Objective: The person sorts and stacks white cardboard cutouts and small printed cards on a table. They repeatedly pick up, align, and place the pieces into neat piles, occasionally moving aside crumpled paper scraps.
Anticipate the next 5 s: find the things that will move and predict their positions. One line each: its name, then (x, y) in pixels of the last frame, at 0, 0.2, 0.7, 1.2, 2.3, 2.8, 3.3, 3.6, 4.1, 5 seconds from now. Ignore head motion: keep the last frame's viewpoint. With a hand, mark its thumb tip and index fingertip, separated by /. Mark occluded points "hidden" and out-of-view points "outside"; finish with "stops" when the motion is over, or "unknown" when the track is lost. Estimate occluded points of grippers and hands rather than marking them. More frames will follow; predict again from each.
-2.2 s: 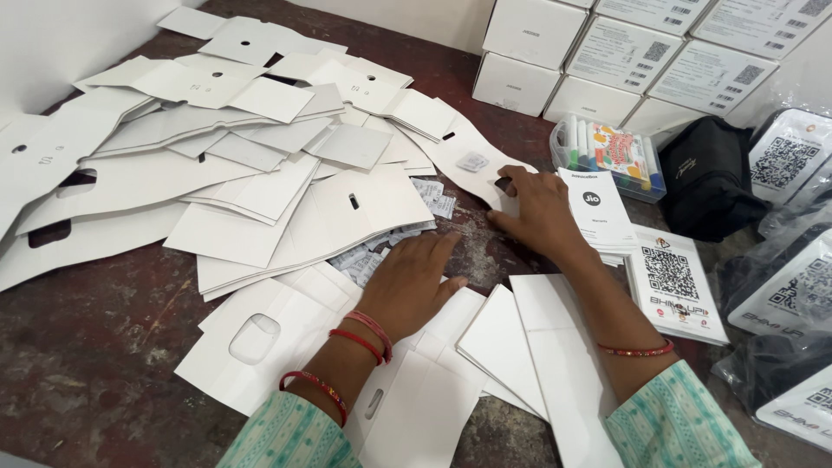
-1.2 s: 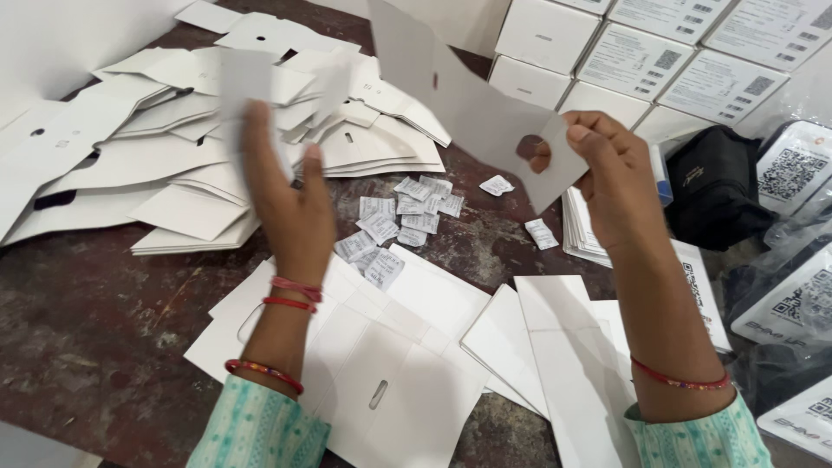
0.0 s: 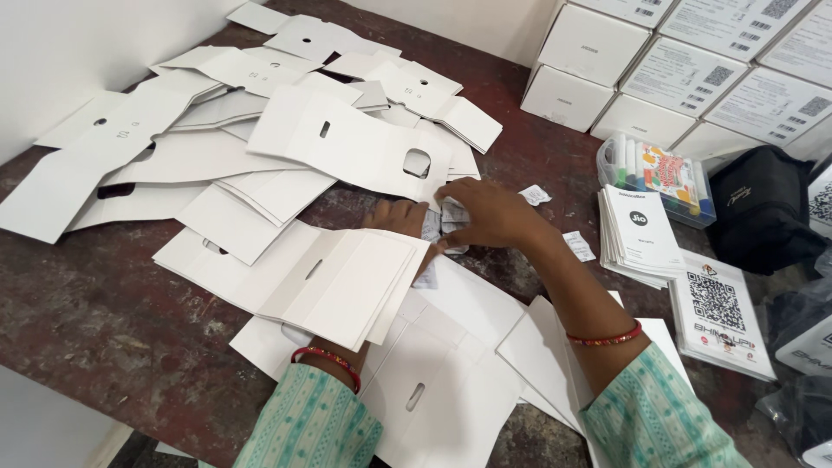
white cardboard cutout with window and slot: (302, 273) (298, 270) (294, 273) (291, 276) (269, 273) (271, 277) (274, 281) (273, 287) (270, 292) (256, 283)
bunch of small white sachets: (445, 224) (446, 227) (483, 203) (518, 203) (418, 268) (432, 223) (464, 201) (561, 159) (554, 175) (554, 184)
left hand: (443, 250)/(420, 207) (433, 248)/(419, 210) (431, 247)/(425, 215) (423, 240)/(424, 214) (397, 291)/(388, 244) (423, 233)/(403, 209) (446, 194)/(430, 180) (472, 259)/(463, 217) (462, 260)/(453, 237) (402, 274)/(388, 263)
right hand: (446, 247)/(444, 202) (459, 247)/(446, 219) (483, 218)/(470, 202) (512, 201)/(517, 193) (431, 296)/(418, 258) (434, 247)/(432, 222) (454, 223)/(446, 191) (546, 176)/(545, 148) (557, 195)/(564, 160) (450, 232)/(447, 220)

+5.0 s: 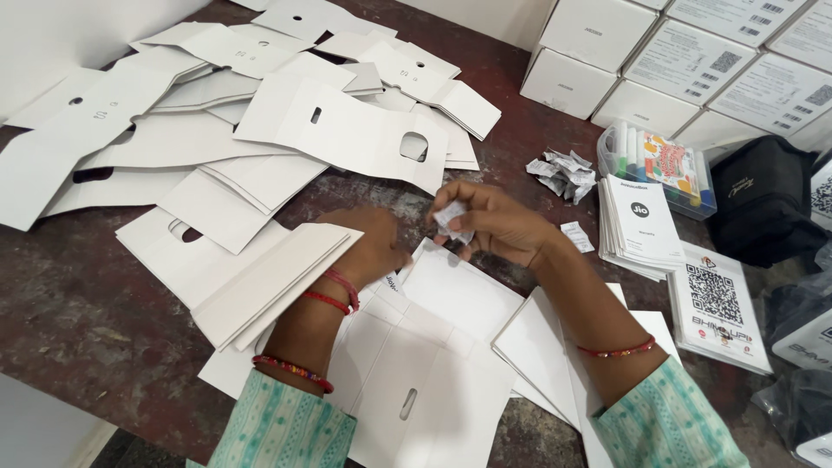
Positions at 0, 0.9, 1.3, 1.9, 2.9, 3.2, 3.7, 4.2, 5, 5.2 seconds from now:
white cardboard cutout with window and slot: (341, 127) (341, 127) (341, 127) (341, 127) (341, 127) (341, 127) (341, 127) (340, 127) (768, 312) outside
white cardboard cutout with window and slot: (247, 273) (240, 288) (236, 291) (233, 289) (242, 286) (246, 290) (237, 300) stops
small white sachet: (577, 237) (577, 237) (577, 237) (563, 232) (524, 198) stops
white Jio booklet: (393, 281) (578, 166) (642, 219) stops
long plain white cardboard strip: (592, 371) (592, 371) (592, 371) (592, 371) (605, 406) (580, 398) (538, 367) stops
left hand: (398, 265)/(383, 254) (474, 212)/(467, 198) (510, 296)/(501, 273) (501, 298)/(496, 275) (510, 306)/(500, 274) (531, 283)/(525, 262) (384, 238)/(391, 191) (359, 170)/(361, 157) (694, 263)/(681, 264) (674, 326)/(675, 300)
right hand: (448, 222)/(444, 210) (620, 134)/(619, 142) (669, 193)/(668, 197) (568, 235)/(560, 209) (528, 370)/(537, 294) (500, 348)/(512, 291) (489, 328)/(500, 280) (469, 313)/(481, 270) (754, 322)/(732, 293) outside/(812, 342)

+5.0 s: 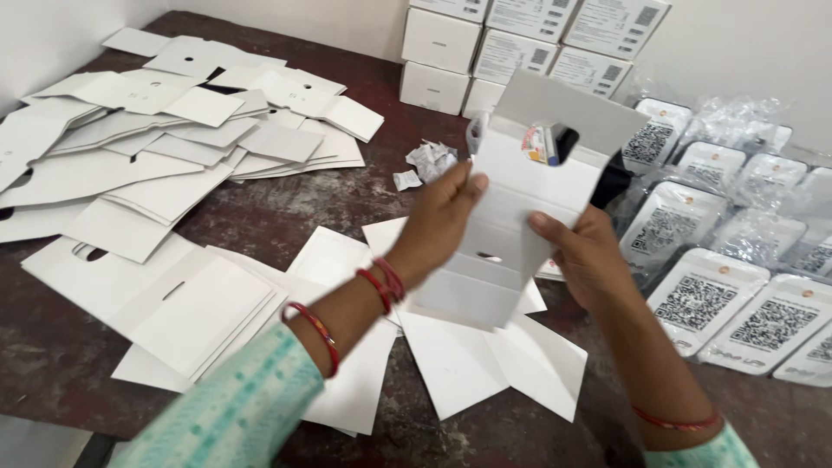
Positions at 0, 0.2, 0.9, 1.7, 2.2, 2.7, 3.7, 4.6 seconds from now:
white cardboard cutout with window and slot: (523, 202) (581, 215) (376, 53) (308, 65) (313, 94) (376, 197) (402, 199) (415, 197)
white cardboard cutout with window and slot: (159, 294) (159, 294) (159, 294) (159, 294) (159, 294) (159, 294) (159, 294) (256, 166)
left hand: (482, 181)/(485, 188) (493, 235)/(496, 218) (333, 180)/(330, 143) (313, 153)/(311, 141) (331, 194)/(328, 174) (298, 153)/(352, 153) (345, 184)/(325, 163) (370, 197)/(367, 185)
right hand: (536, 219)/(529, 205) (594, 232)/(585, 230) (432, 81)/(417, 48) (366, 88)/(353, 71) (391, 121)/(360, 88) (376, 257)/(373, 203) (289, 299)/(280, 242) (297, 154)/(263, 112)

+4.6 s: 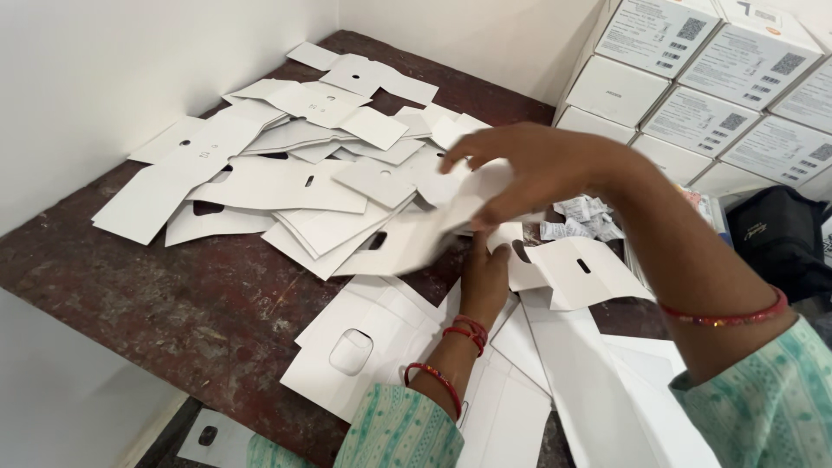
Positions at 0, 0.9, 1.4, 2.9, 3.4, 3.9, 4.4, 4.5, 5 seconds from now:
white cardboard cutout with window and slot: (566, 266) (588, 293) (625, 291) outside stops
white cardboard cutout with window and slot: (429, 221) (408, 235) (405, 243) (405, 243) (435, 237) (434, 245) (553, 231) (632, 249) outside
left hand: (505, 253)/(500, 237) (497, 231)/(524, 244) (548, 271)/(523, 223) outside/(722, 379) (435, 277)/(426, 209) (431, 290)/(429, 203) (539, 287)/(527, 185) (604, 310)/(606, 197) outside
right hand: (491, 224)/(451, 171) (616, 295)/(613, 234) (622, 271)/(619, 249) outside (519, 340)/(514, 306) (510, 353)/(506, 315) (646, 371)/(662, 302) (696, 379)/(744, 307) outside

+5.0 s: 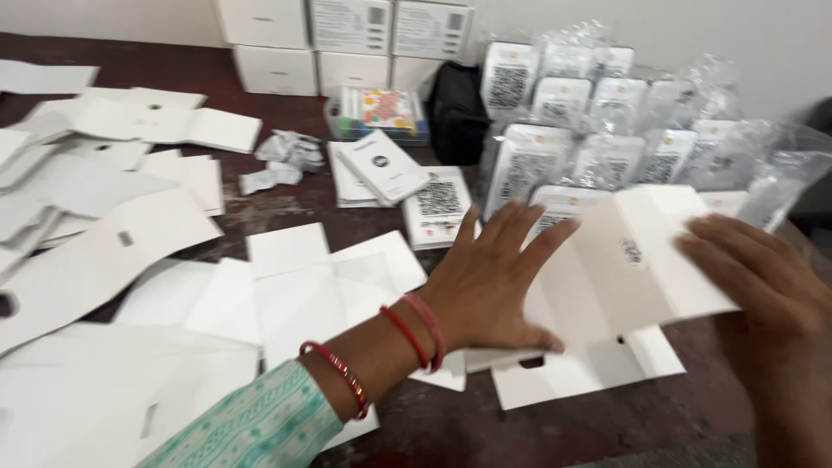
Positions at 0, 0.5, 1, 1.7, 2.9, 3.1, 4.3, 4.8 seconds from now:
white cardboard cutout with window and slot: (605, 273) (593, 321) (597, 332) (576, 359) (576, 359) (576, 359) hidden hidden
white cardboard cutout with window and slot: (98, 257) (98, 257) (98, 257) (106, 265) (590, 287) (590, 318) (580, 340) (491, 355)
left hand: (559, 350)/(559, 220) (528, 412)/(534, 299) (535, 423)/(535, 304) (252, 284)/(211, 217) (512, 369)/(515, 293) (538, 406)/(530, 308) (512, 427)/(499, 301) outside/(257, 336)
right hand: (695, 260)/(683, 243) (673, 348)/(636, 305) (631, 396)/(603, 306) (334, 362)/(311, 323) (670, 306)/(662, 286) (661, 344)/(653, 330) (522, 334)/(522, 292) (344, 435)/(306, 350)

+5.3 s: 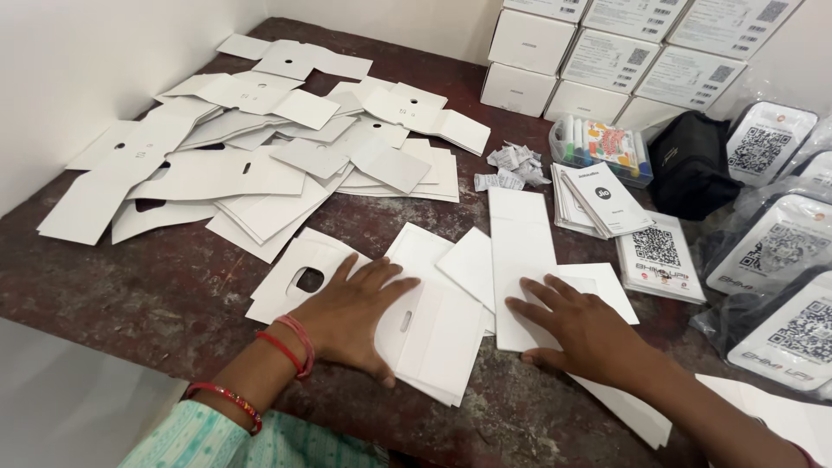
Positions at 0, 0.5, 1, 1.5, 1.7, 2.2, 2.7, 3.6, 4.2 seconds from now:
white cardboard cutout with window and slot: (377, 309) (371, 280) (398, 295) (705, 340) (825, 431) outside outside (827, 459) (827, 459)
white cardboard cutout with window and slot: hidden hidden hidden (345, 280) (345, 280) (345, 280) (345, 280) (361, 276) (532, 265)
left hand: (386, 391)/(411, 279) (384, 335)/(392, 241) (426, 277)/(430, 251) (629, 326)/(636, 286) (697, 381)/(705, 347) (716, 411)/(727, 385) outside/(734, 381) (367, 329)/(373, 239) (531, 330)/(535, 230)
right hand: (526, 362)/(507, 298) (507, 353)/(501, 290) (461, 344)/(473, 243) (748, 355)/(818, 257) outside outside (745, 428)/(757, 377) (462, 363)/(447, 298) (571, 344)/(579, 284)

